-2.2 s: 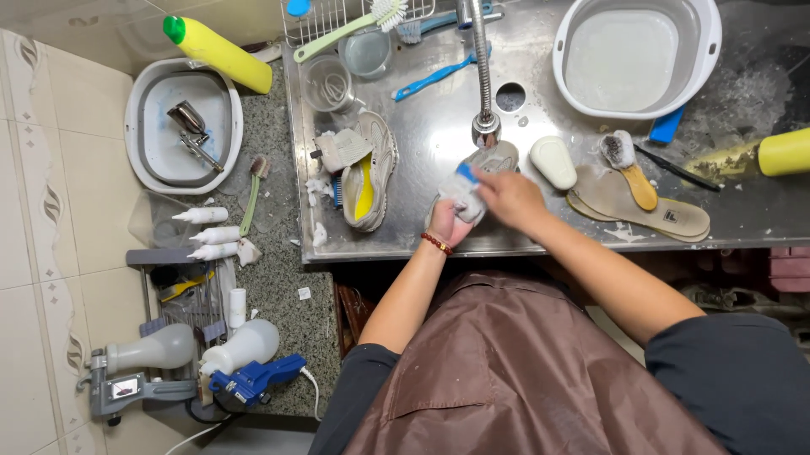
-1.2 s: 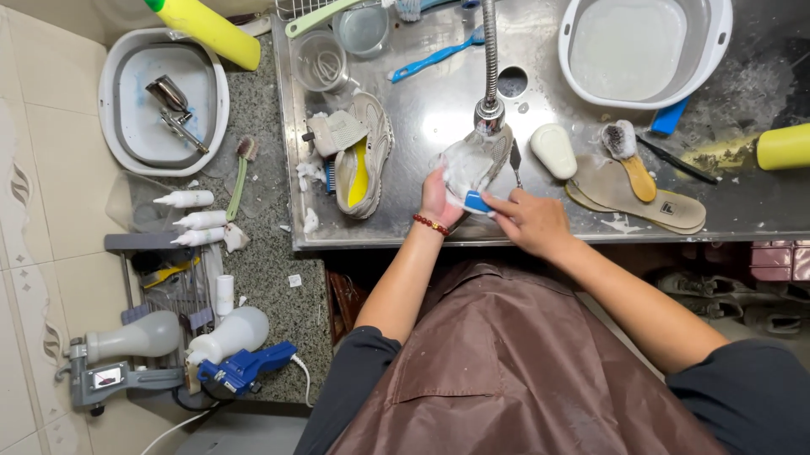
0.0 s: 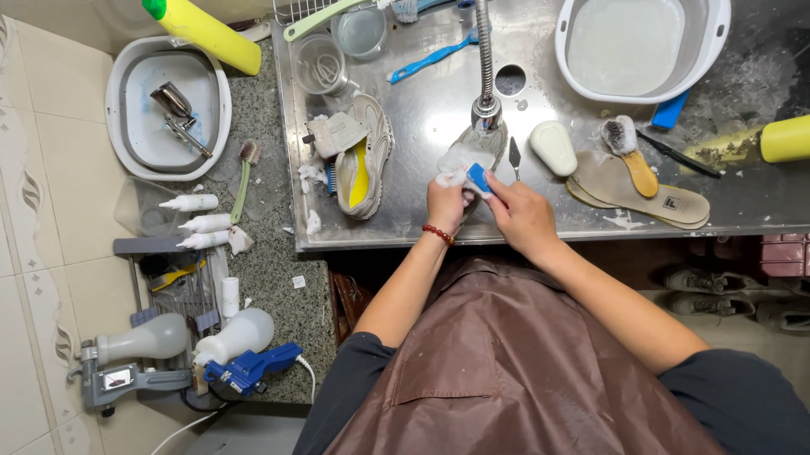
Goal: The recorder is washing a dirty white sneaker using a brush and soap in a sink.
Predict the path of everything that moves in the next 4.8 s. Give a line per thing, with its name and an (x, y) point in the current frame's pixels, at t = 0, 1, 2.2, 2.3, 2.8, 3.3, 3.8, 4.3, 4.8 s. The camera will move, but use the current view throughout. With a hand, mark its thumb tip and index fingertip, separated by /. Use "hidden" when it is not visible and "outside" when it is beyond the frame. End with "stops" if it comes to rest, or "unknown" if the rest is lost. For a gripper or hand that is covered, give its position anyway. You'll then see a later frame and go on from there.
small blue scrub brush: (478, 178) (484, 153) (488, 146) (496, 161) (482, 170) (480, 184) (475, 182) (473, 165) (487, 147)
left hand: (465, 170)/(474, 181) (471, 171)/(473, 180) (474, 174)/(477, 181) (474, 171)/(477, 182) (465, 172)/(470, 183) (465, 181)/(471, 182) (466, 186)/(470, 181) (467, 191)/(471, 194) (471, 196)/(471, 196)
right hand: (488, 196)/(485, 173) (489, 172)/(492, 151) (494, 167)/(494, 150) (499, 176)/(500, 158) (487, 182)/(488, 164) (487, 195)/(487, 175) (485, 196)/(483, 176) (486, 180)/(482, 163) (493, 169)/(490, 154)

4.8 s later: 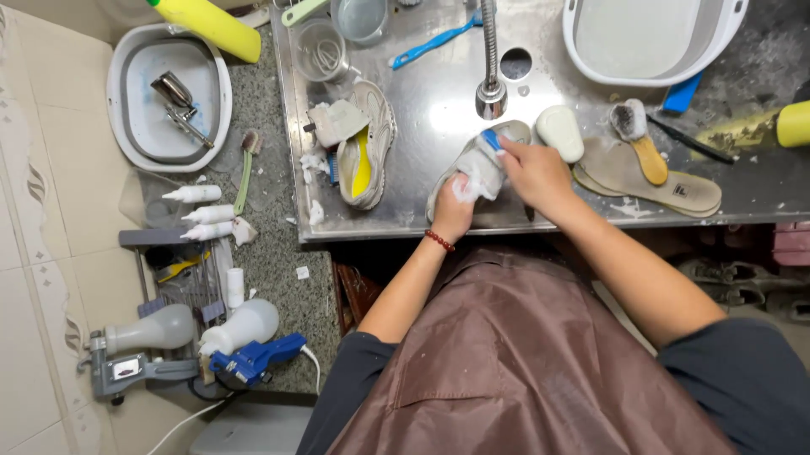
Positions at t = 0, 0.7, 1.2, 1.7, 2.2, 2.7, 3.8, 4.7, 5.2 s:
white sneaker: (478, 167) (481, 171) (483, 169) (478, 173) (478, 179) (476, 188) (471, 182) (476, 183) (483, 173)
small blue scrub brush: (492, 142) (469, 153) (468, 155) (480, 167) (493, 168) (480, 181) (481, 172) (486, 161) (472, 167)
left hand: (475, 191)/(475, 191) (472, 192)/(472, 194) (470, 191)/(470, 191) (471, 199)/(472, 195) (462, 193)/(462, 186) (465, 198)/(466, 187) (459, 178)/(463, 173) (469, 189)/(473, 174) (465, 189)/(470, 172)
right hand: (499, 164)/(495, 149) (481, 173)/(476, 156) (481, 175)/(478, 158) (495, 190)/(488, 172) (504, 188)/(496, 170) (499, 194)/(487, 177) (491, 193)/(488, 168) (492, 174)/(489, 154) (483, 181)/(478, 161)

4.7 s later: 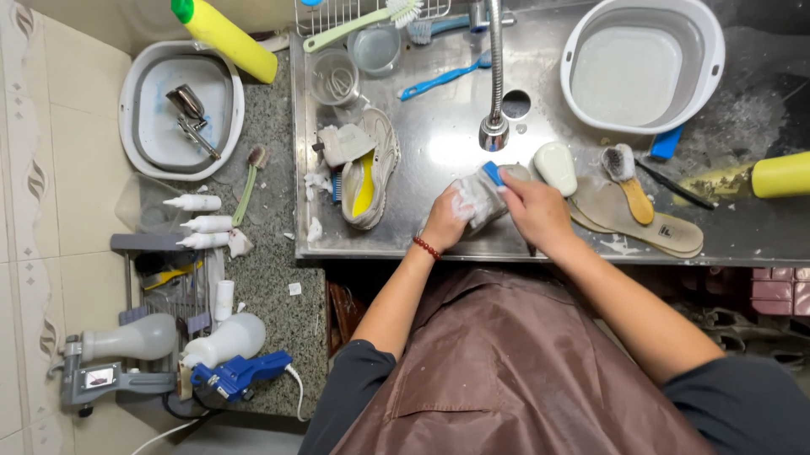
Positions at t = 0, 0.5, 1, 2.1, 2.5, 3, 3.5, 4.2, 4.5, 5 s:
white sneaker: (481, 196) (488, 187) (483, 191) (477, 195) (480, 192) (479, 187) (479, 191) (492, 180) (475, 182) (403, 174)
small blue scrub brush: (492, 174) (479, 180) (482, 169) (506, 174) (469, 195) (480, 182) (498, 177) (534, 199) (562, 202) (559, 214)
left hand: (474, 201)/(479, 187) (470, 201)/(475, 185) (473, 205)/(478, 192) (452, 192)/(475, 184) (453, 194)/(479, 180) (450, 187)/(481, 175) (447, 186)/(480, 175) (450, 165)/(488, 161) (437, 179)/(470, 168) (366, 159)/(401, 144)
right hand: (498, 188)/(495, 169) (489, 194)/(485, 175) (491, 186)/(487, 167) (498, 200)/(496, 183) (491, 200)/(488, 183) (497, 198)/(494, 179) (501, 202)/(499, 185) (541, 217)/(546, 199) (565, 221)/(569, 200) (564, 229)/(564, 209)

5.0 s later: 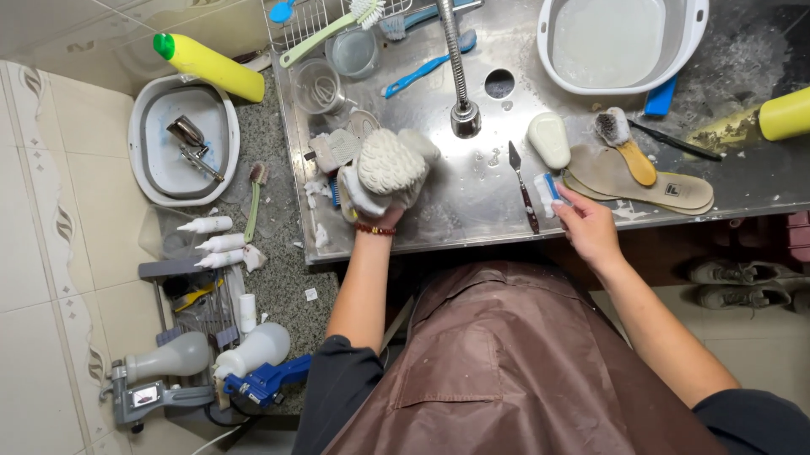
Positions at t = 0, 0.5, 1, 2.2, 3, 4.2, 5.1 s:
white sneaker: (390, 171) (366, 130) (353, 148) (408, 158) (455, 192) (462, 196) (464, 192)
small blue scrub brush: (549, 191) (553, 191) (542, 190) (531, 188) (498, 167) (507, 168) (509, 157)
left hand: (351, 160)/(385, 141) (319, 146)/(352, 115) (310, 146)/(333, 114) (391, 143)/(399, 147) (469, 193)/(475, 184) (455, 183)/(482, 176) (445, 162)/(486, 161)
right hand: (555, 205)/(554, 186) (559, 207)/(558, 187) (550, 203)/(547, 184) (542, 199)/(535, 183) (507, 182)/(506, 158) (506, 192)/(500, 174) (508, 182)/(508, 161)

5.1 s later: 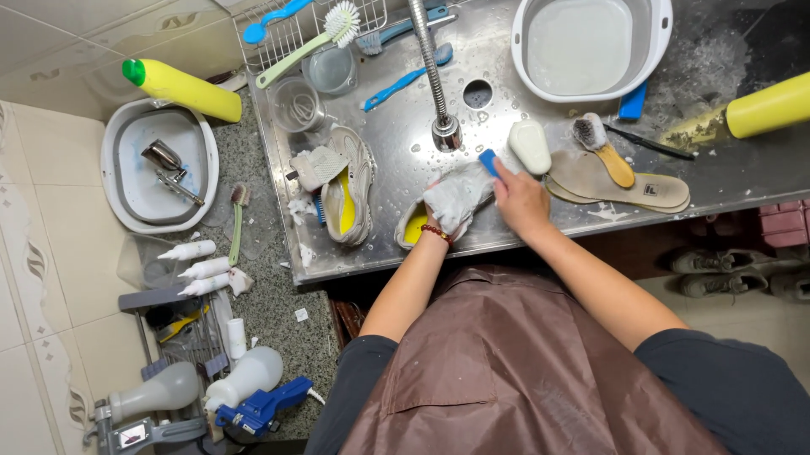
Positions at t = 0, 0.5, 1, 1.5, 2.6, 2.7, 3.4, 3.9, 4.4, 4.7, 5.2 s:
small blue scrub brush: (490, 164) (493, 161) (481, 173) (500, 148) (501, 155) (509, 144) (489, 155) (467, 176) (456, 180) (464, 175) (457, 176)
left hand: (428, 174)/(468, 170) (430, 176)/(469, 171) (393, 210)/(428, 203) (387, 220)/(420, 209) (444, 175)/(470, 160) (444, 178)/(470, 164) (468, 198)/(473, 195) (475, 206)/(479, 195) (464, 205)/(476, 196) (461, 203)/(474, 186) (462, 197)/(472, 185)
right hand: (491, 189)/(489, 168) (491, 187)/(489, 168) (498, 183)/(494, 165) (501, 174)/(500, 156) (489, 174)/(510, 144) (496, 168)/(519, 141) (502, 167)/(500, 148) (490, 183)/(485, 164) (483, 185)/(477, 166) (480, 186)/(474, 169) (482, 182)/(476, 162)

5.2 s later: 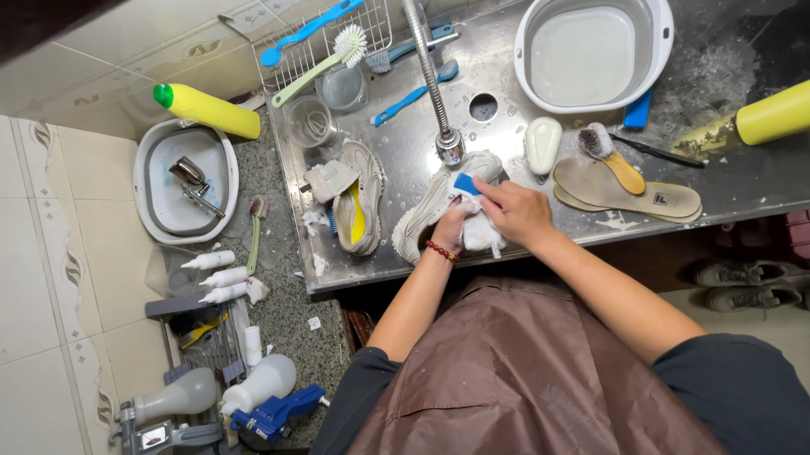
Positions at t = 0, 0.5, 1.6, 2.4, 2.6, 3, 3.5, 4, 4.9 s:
white sneaker: (447, 206) (453, 203) (462, 195) (464, 195) (466, 198) (472, 198) (474, 199) (468, 209) (454, 211)
small blue scrub brush: (467, 186) (501, 183) (493, 161) (488, 141) (503, 140) (504, 142) (500, 173) (507, 157) (495, 169)
left hand: (474, 207)/(484, 195) (440, 190)/(459, 178) (433, 179)/(464, 169) (430, 182)/(460, 173) (429, 181)/(460, 169) (431, 184)/(460, 173) (449, 192)/(478, 177) (468, 208)/(493, 204) (489, 223)/(495, 218)
right hand: (492, 191)/(486, 172) (507, 196)/(505, 176) (489, 186)/(492, 158) (495, 165)/(497, 141) (506, 167)/(507, 144) (509, 157)/(512, 135) (516, 179)/(515, 156) (515, 178)/(515, 157) (518, 184)/(512, 162)

